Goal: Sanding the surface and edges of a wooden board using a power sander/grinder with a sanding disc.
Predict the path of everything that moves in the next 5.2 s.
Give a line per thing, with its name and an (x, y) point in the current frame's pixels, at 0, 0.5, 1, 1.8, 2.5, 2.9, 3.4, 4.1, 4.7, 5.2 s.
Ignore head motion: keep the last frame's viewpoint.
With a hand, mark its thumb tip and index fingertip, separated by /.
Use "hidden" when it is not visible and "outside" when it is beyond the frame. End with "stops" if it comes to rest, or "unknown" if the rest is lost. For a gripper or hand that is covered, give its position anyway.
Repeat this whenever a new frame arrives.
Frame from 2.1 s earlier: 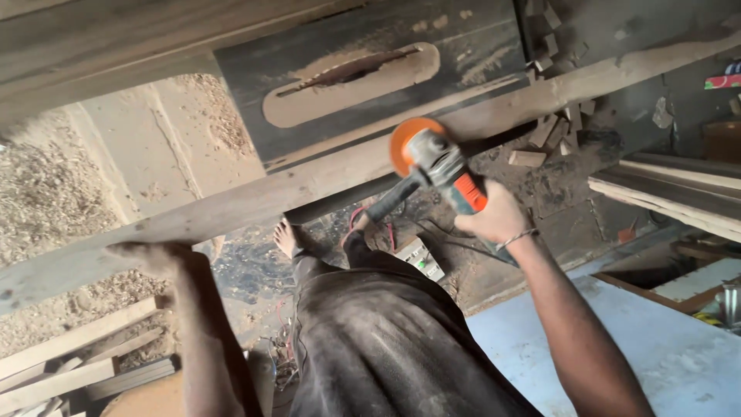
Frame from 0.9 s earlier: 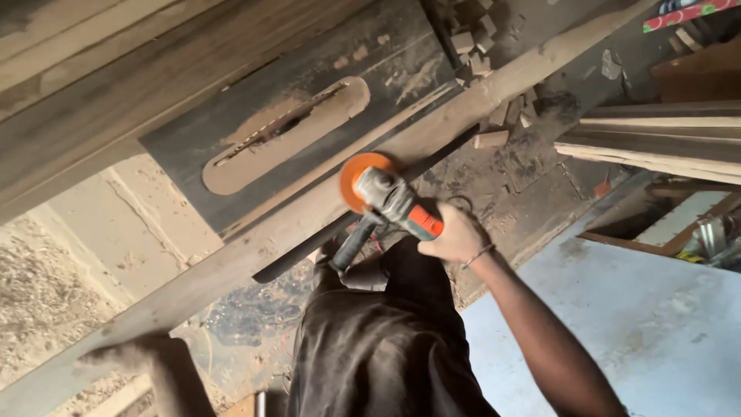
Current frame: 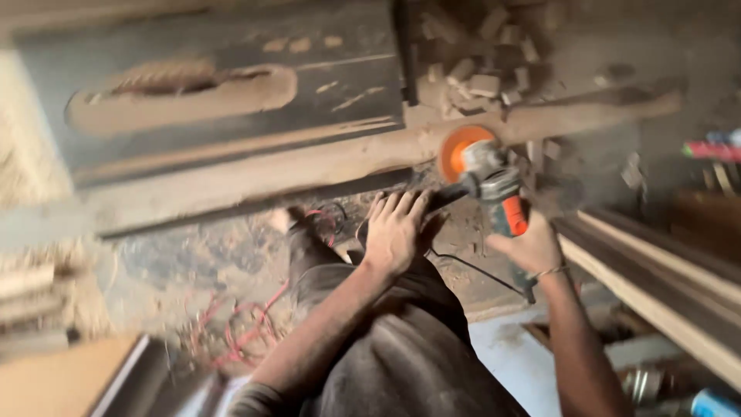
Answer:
angle grinder with orange sanding disc: (501, 195) (326, 237) (425, 222) (389, 205) (462, 182) (505, 170) (449, 180) (586, 150) (680, 128) (509, 172)
long wooden board: (174, 195) (174, 195) (174, 195) (174, 195) (174, 195) (174, 195) (212, 196) stops
left hand: (438, 220)/(424, 190) (300, 263)/(282, 259) (389, 241)/(370, 231) (360, 222)/(348, 217) (427, 195)/(409, 192) (474, 181)/(454, 179) (283, 141)/(275, 148) (275, 160)/(276, 172) (277, 156)/(276, 172) (272, 162)/(272, 173)
right hand: (491, 241)/(509, 222) (358, 279)/(358, 224) (440, 268)/(451, 231) (408, 249)/(412, 210) (475, 230)/(482, 192) (511, 221)/(518, 196) (474, 221)/(489, 199) (577, 198)/(587, 190) (647, 169)/(654, 165) (531, 213)/(531, 191)

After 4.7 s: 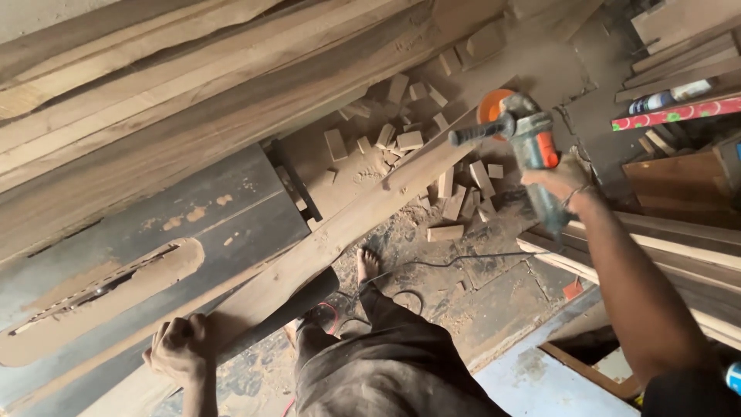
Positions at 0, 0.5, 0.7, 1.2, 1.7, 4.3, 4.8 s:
angle grinder with orange sanding disc: (533, 137) (398, 249) (441, 237) (513, 192) (508, 191) (554, 142) (539, 142)
long wooden board: (162, 373) (160, 376) (160, 396) (162, 392) (154, 396) hidden hidden
left hand: (192, 319)/(198, 334) (188, 328)/(193, 337) (189, 339)/(195, 353) stops
right hand: (524, 183)/(531, 173) (432, 281)/(427, 255) (465, 279)/(461, 254) (520, 236)/(523, 217) (507, 230)/(511, 221) (552, 174)/(553, 163) (535, 180)/(538, 167)

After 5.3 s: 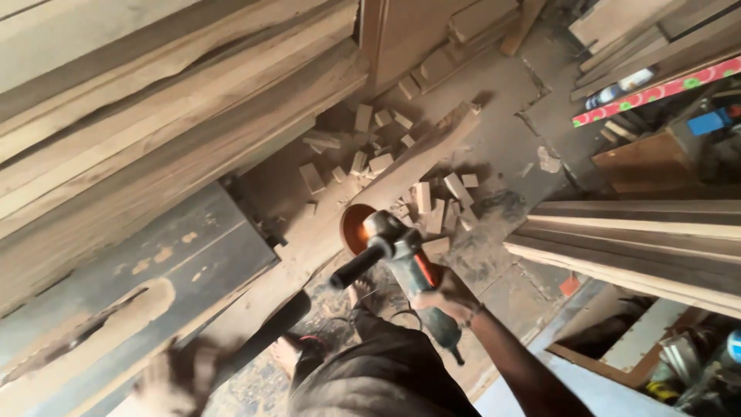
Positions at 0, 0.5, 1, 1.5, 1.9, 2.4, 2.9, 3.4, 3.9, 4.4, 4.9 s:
angle grinder with orange sanding disc: (408, 257) (462, 267) (414, 275) (285, 370) outside outside outside outside outside (267, 416) (313, 367)
long wooden board: (208, 342) (153, 410) (130, 410) outside stops
left hand: (219, 394)/(164, 374) (236, 364)/(210, 352) (233, 357)/(181, 345) outside outside outside outside outside outside outside outside/(260, 405)
right hand: (417, 305)/(413, 286) (452, 317)/(441, 288) (416, 316)/(406, 289) (337, 395)/(330, 358) outside outside outside outside outside outside/(316, 405) (362, 390)/(365, 361)

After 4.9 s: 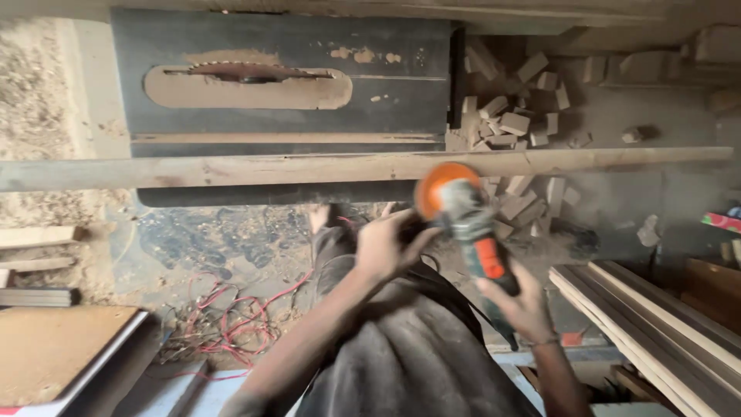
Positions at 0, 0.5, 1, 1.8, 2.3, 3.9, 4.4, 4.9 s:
angle grinder with orange sanding disc: (476, 229) (390, 219) (531, 224) (439, 224) (528, 225) hidden hidden (530, 148)
long wooden board: (237, 170) (237, 170) (237, 170) (237, 170) (241, 171) (252, 186) (254, 168) (226, 173)
left hand: (440, 234)/(428, 222) (347, 227)/(335, 220) (497, 221)/(479, 211) (381, 211)/(370, 203) (322, 137)/(308, 157) (323, 169)/(304, 163) (318, 164)/(317, 171) (302, 168)/(294, 151)
right hand: (487, 277)/(494, 260) (413, 277)/(421, 222) (524, 282)/(542, 244) (458, 264)/(479, 240) (519, 268)/(535, 246) unknown

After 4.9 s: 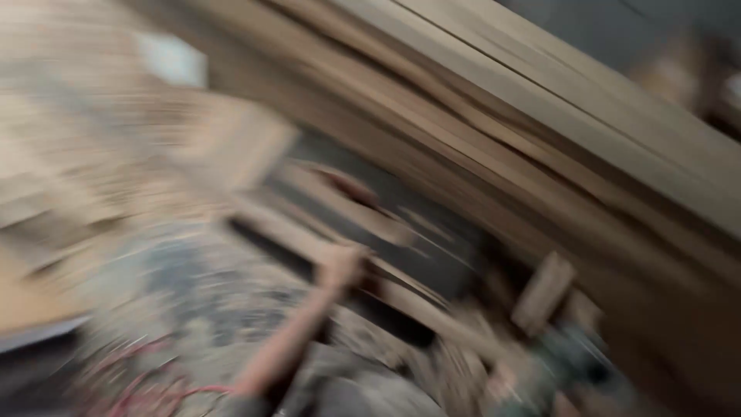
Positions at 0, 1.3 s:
angle grinder with orange sanding disc: (556, 365) (528, 404)
long wooden board: (301, 241) (425, 284)
left hand: (372, 275)/(374, 260) (435, 257)/(428, 242)
right hand: (521, 408)/(492, 375) outside/(542, 408)

